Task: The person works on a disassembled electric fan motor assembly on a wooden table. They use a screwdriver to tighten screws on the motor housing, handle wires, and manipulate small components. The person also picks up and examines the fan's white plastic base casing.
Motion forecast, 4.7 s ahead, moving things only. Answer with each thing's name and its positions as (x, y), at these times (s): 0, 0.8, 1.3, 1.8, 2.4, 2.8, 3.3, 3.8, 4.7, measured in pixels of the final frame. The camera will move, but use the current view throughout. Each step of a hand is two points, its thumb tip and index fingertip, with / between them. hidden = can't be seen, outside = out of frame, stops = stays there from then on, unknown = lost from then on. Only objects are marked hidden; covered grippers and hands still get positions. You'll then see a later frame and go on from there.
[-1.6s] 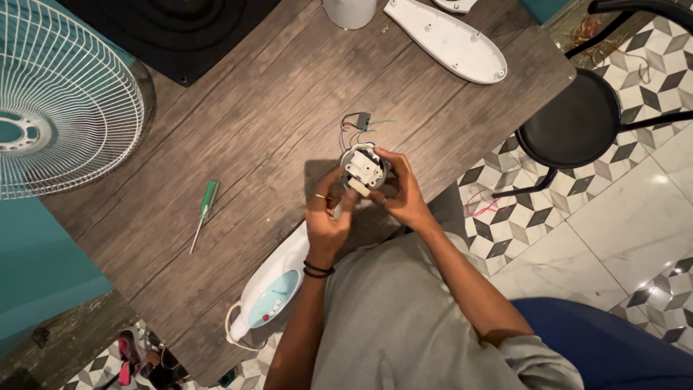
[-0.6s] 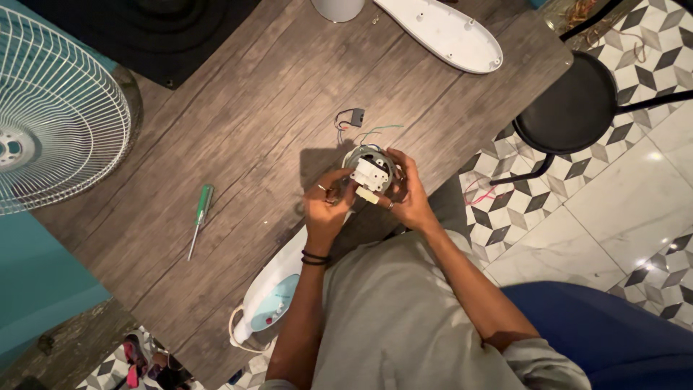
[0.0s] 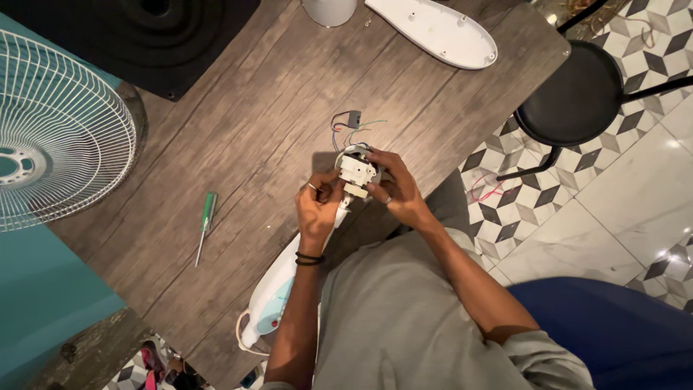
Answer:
left hand: (342, 182)/(338, 175) (340, 180)/(339, 179) (344, 180)/(342, 176) (345, 182)/(345, 177) (345, 186)/(335, 177) (320, 188)/(320, 181) (328, 184)/(326, 172) (338, 185)/(333, 170) (334, 186)/(334, 176)
right hand: (369, 189)/(368, 157) (370, 191)/(367, 159) (371, 172)/(371, 156) (373, 166)/(361, 155) (370, 167)/(361, 156) (366, 162)/(357, 156) (372, 165)/(362, 156) stops

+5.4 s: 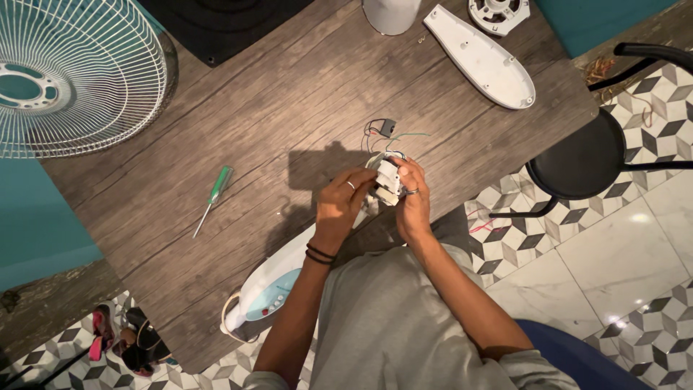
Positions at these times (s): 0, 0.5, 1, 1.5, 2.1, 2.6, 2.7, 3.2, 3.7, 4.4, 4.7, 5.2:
green-handled screwdriver: (213, 197) (213, 197) (213, 197) (213, 197) (213, 197) (251, 182) (269, 170) (346, 182) (348, 179) (345, 181) (345, 180) (363, 185)
left hand: (368, 182)/(372, 173) (369, 183)/(368, 174) (363, 186)/(370, 167) (370, 183)/(365, 164) (324, 174)/(319, 165) (247, 184)/(243, 172) (274, 177)/(266, 162) (359, 181)/(350, 162) (358, 180)/(347, 161) (356, 182)/(347, 165) (359, 181)/(350, 165) (375, 189)/(366, 165)

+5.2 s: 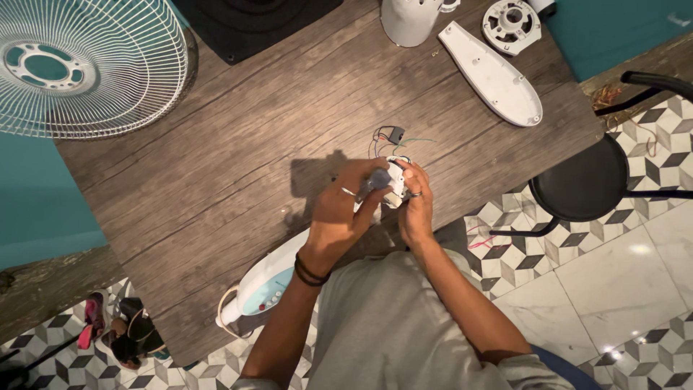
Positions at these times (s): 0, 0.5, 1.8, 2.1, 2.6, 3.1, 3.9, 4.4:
green-handled screwdriver: (378, 180) (376, 171) hidden (370, 167) (390, 192) (362, 272) (334, 279) hidden
left hand: (387, 190)/(380, 166) (390, 182)/(376, 145) (392, 174)/(393, 157) (393, 178)/(387, 157) (396, 178)/(390, 164) (389, 184)/(383, 168) (384, 187)/(379, 172) (393, 191)/(389, 176)
right hand: (410, 175)/(397, 164) (413, 173)/(403, 161) (416, 169)/(407, 157) (411, 169)/(402, 158) (413, 166)/(402, 158) (412, 167)/(409, 156) (423, 168)/(413, 159) (423, 167)/(413, 159)

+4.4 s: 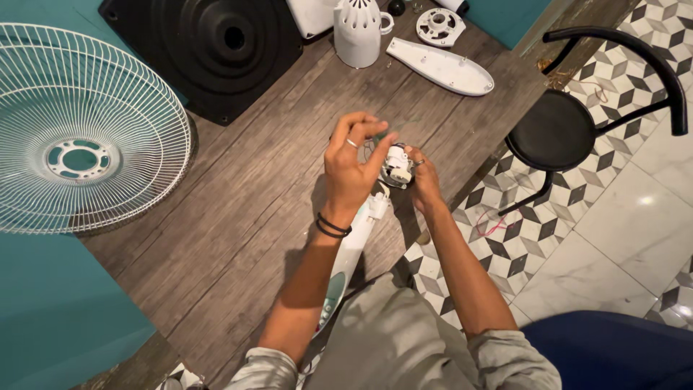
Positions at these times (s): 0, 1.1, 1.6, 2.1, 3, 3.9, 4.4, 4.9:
left hand: (390, 137)/(382, 122) (393, 132)/(387, 115) (395, 138)/(382, 128) (397, 135)/(387, 124) (398, 129)/(394, 110) (406, 130)/(406, 109) (392, 124)/(388, 105) (375, 116)/(382, 147)

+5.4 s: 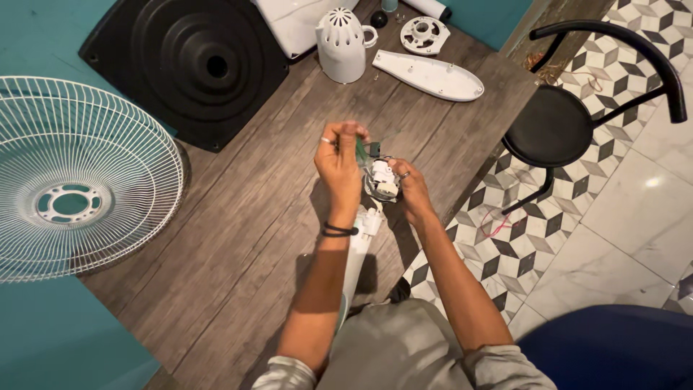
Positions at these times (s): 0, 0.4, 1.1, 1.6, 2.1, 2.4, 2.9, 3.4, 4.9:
fan motor assembly with wires: (382, 180) (384, 181) (385, 180) (381, 184) (376, 187) (377, 188) (378, 192) (376, 193) (379, 177)
green-handled screwdriver: (360, 152) (353, 159) (366, 161) (355, 152) (359, 158) (353, 156) (351, 167) (352, 169) (373, 204)
left hand: (350, 125)/(360, 135) (337, 127)/(359, 160) (356, 133)/(368, 138) (344, 130)/(359, 143) (349, 139)/(360, 144) (341, 146)/(358, 157) (343, 152)/(359, 168) (348, 153)/(357, 173) (397, 194)/(357, 169)
right hand: (393, 164)/(385, 162) (397, 164)/(388, 163) (394, 165)/(386, 163) (391, 167)/(382, 167) (386, 172)/(380, 170) (384, 172)/(378, 172) (384, 173)/(378, 173) (386, 173)/(378, 172) (412, 153)/(386, 156)

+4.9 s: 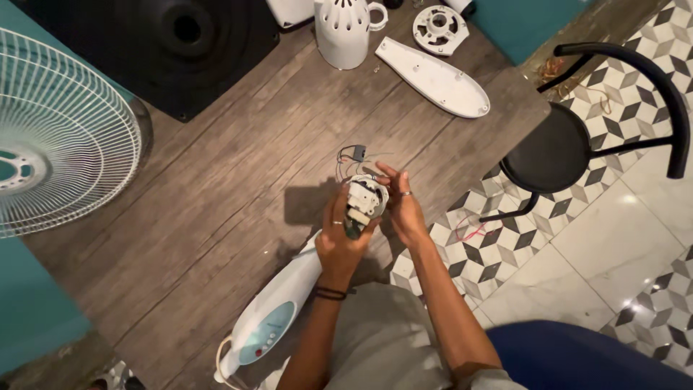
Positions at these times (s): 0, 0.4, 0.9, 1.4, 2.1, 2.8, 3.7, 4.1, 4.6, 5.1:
green-handled screwdriver: (353, 229) (362, 233) (363, 226) (363, 222) (367, 225) (367, 229) (362, 232) stops
left hand: (380, 221)/(342, 187) (382, 225)/(356, 194) (385, 217)/(357, 190) (385, 213)/(354, 188) (388, 217)/(357, 193) (389, 222)/(356, 188) stops
right hand: (406, 171)/(378, 165) (384, 141)/(380, 138) (378, 80)/(378, 71) (385, 88)/(388, 84) (400, 199)/(405, 193) (394, 215)/(389, 203) (384, 216)/(381, 208) (393, 221)/(382, 210) (388, 219)/(380, 211) (386, 218)/(381, 201)

